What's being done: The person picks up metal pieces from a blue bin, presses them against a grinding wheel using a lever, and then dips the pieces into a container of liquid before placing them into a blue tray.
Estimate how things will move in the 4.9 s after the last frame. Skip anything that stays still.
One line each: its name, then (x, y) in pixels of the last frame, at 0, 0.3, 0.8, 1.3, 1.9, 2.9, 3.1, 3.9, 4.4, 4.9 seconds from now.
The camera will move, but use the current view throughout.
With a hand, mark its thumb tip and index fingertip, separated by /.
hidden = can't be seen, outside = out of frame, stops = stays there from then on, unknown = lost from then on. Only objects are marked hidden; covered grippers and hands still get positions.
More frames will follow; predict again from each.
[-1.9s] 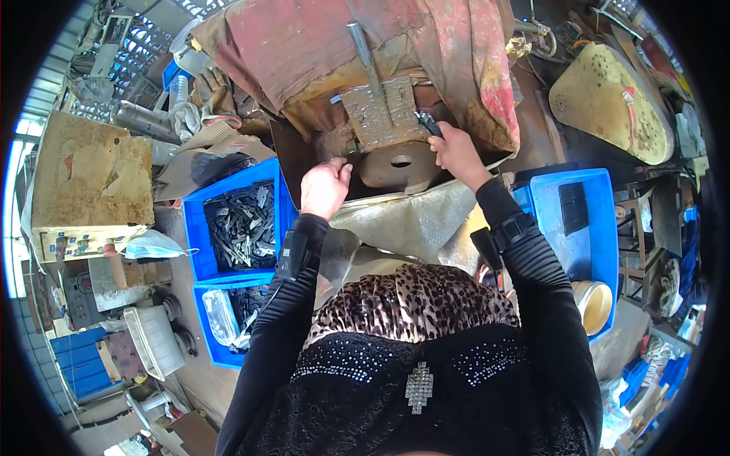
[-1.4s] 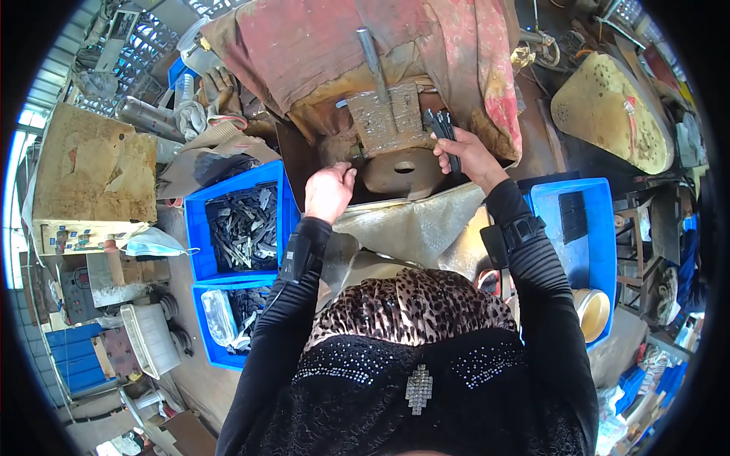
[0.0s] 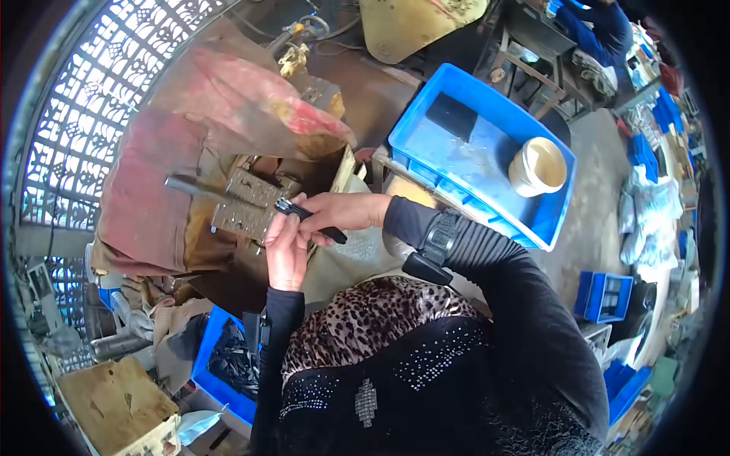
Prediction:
bundle of dark metal strips: (310, 221) (295, 207) (319, 191) (490, 183) (546, 168) (473, 136) (471, 135) (470, 145) hidden hidden
left hand: (291, 214)/(302, 203) (285, 210)/(288, 196) (310, 201)/(308, 184) (276, 217)/(269, 205) (278, 219)/(270, 206) (280, 228)/(279, 220) (280, 229)/(281, 224) (280, 228)/(276, 219) (276, 229)/(272, 219) (269, 240)/(264, 228)
right hand: (303, 230)/(305, 235) (321, 218)/(316, 217) (352, 198)/(353, 202) (493, 184)/(498, 189) (548, 168)/(551, 172) (472, 137)/(476, 141) (469, 137)/(477, 141) (464, 151)/(479, 140) (453, 129)/(470, 126) (292, 181)/(271, 151)

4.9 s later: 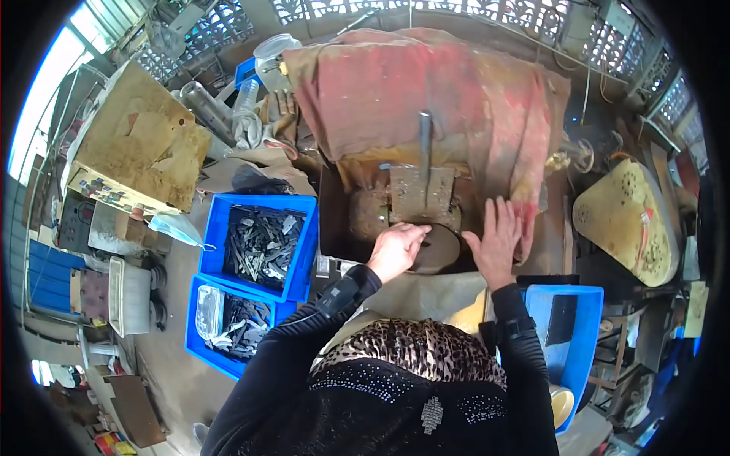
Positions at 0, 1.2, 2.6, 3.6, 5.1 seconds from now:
metal lever with hinged plate: (423, 178) (424, 172) (424, 177) (425, 181) (447, 183)
left hand: (418, 236)/(427, 226) (440, 122)/(435, 106) (435, 117)/(432, 101) (437, 120)/(434, 100) (269, 230)/(270, 218)
right hand: (476, 231)/(495, 201) (485, 232)/(500, 208) (569, 249)/(524, 213) (474, 252)/(495, 225) (443, 105)/(456, 102)

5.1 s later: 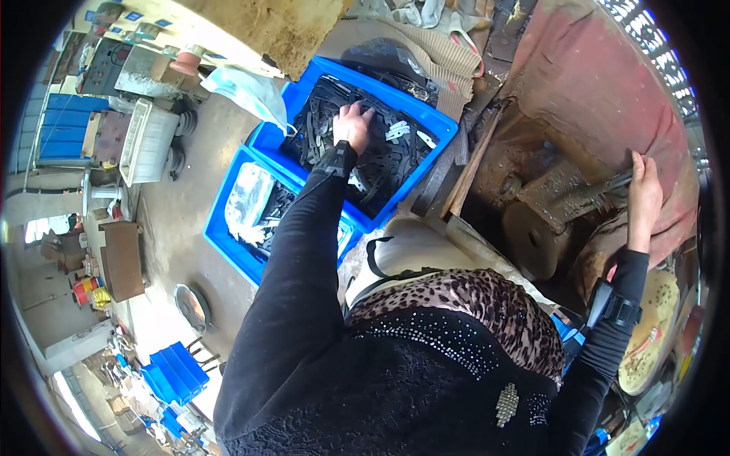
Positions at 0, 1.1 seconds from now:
left hand: (364, 125)/(371, 112) (482, 135)/(499, 129)
right hand: (638, 154)/(641, 156) (601, 195)/(605, 192)

